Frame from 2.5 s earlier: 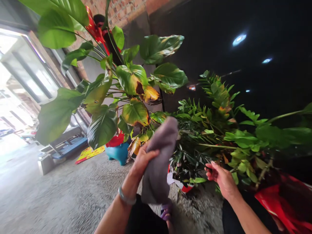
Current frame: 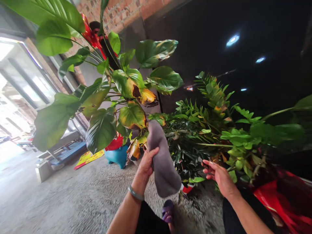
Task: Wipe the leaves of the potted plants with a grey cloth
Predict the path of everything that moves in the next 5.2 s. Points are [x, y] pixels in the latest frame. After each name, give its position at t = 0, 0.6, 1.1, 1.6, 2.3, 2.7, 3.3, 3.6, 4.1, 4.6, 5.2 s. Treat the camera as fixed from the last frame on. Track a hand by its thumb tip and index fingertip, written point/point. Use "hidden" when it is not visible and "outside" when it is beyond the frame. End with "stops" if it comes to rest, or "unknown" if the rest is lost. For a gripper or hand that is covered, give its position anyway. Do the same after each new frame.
grey cloth: [162, 159] [168, 164] [173, 149] [182, 148] [179, 153] [181, 152] [163, 143] [174, 202] [167, 187] [158, 161] [160, 159]
left hand: [162, 151]/[160, 148] [167, 155]/[164, 152] [173, 149]/[170, 142] [183, 148]/[181, 138] [180, 153]/[179, 144] [181, 152]/[180, 142] [163, 143]/[160, 137] [174, 193]/[177, 180] [171, 177]/[170, 172] [161, 157]/[159, 154] [162, 154]/[161, 151]

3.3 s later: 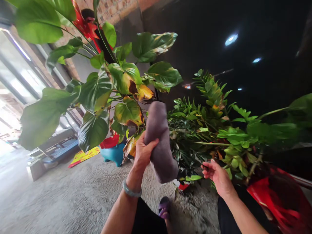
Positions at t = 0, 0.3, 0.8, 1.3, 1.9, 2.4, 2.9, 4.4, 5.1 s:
grey cloth: [160, 142] [170, 200] [164, 185] [155, 160] [157, 157] [154, 150] [155, 154] [179, 187] [179, 149]
left hand: [161, 141]/[157, 135] [170, 191]/[174, 179] [168, 175]/[167, 170] [159, 155]/[156, 153] [160, 152]/[158, 149] [157, 144]/[155, 142] [155, 150]/[153, 146] [185, 181]/[188, 175] [180, 150]/[180, 143]

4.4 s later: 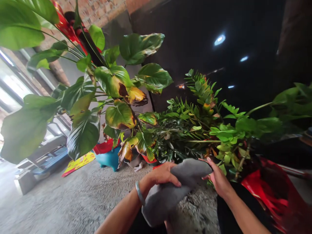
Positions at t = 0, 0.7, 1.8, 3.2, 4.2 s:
grey cloth: [175, 189] [172, 150] [165, 155] [157, 174] [150, 152]
left hand: [180, 182]/[183, 175] [174, 151]/[173, 144] [165, 154]/[164, 148] [159, 164]/[158, 161] [151, 143]/[149, 142]
right hand: [205, 158]/[200, 160] [205, 157]/[200, 160] [202, 158]/[200, 162] [199, 161]/[196, 162] [197, 163]/[195, 161]

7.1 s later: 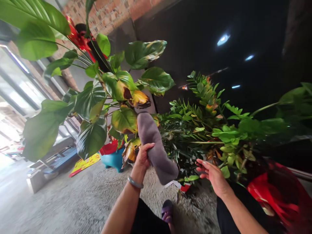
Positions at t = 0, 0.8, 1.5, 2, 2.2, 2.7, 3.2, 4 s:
grey cloth: [156, 149] [177, 184] [177, 180] [179, 185] [160, 144] [159, 164] [159, 187] [160, 186]
left hand: [157, 147]/[154, 146] [183, 180]/[185, 174] [178, 180]/[181, 174] [177, 188]/[181, 182] [161, 146]/[160, 141] [159, 163]/[159, 155] [160, 174]/[162, 168] [157, 174]/[157, 167]
right hand: [202, 163]/[198, 161] [206, 159]/[202, 160] [211, 159]/[207, 165] [209, 159]/[205, 164] [206, 158]/[203, 163] [204, 162]/[202, 164] [204, 163]/[202, 165] [198, 170]/[196, 169]

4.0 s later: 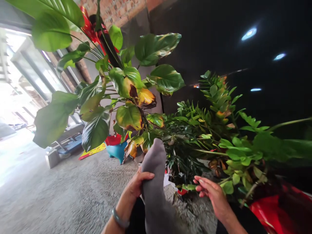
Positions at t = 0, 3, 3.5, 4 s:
grey cloth: [155, 189] [161, 191] [174, 190] [188, 189]
left hand: [154, 176]/[155, 168] [160, 181]/[158, 173] unknown

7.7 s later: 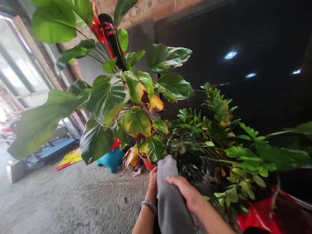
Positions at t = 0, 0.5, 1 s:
grey cloth: [171, 195] [178, 199] [180, 188]
right hand: [165, 177]/[167, 178] [173, 187]/[172, 186] [176, 175]/[176, 175]

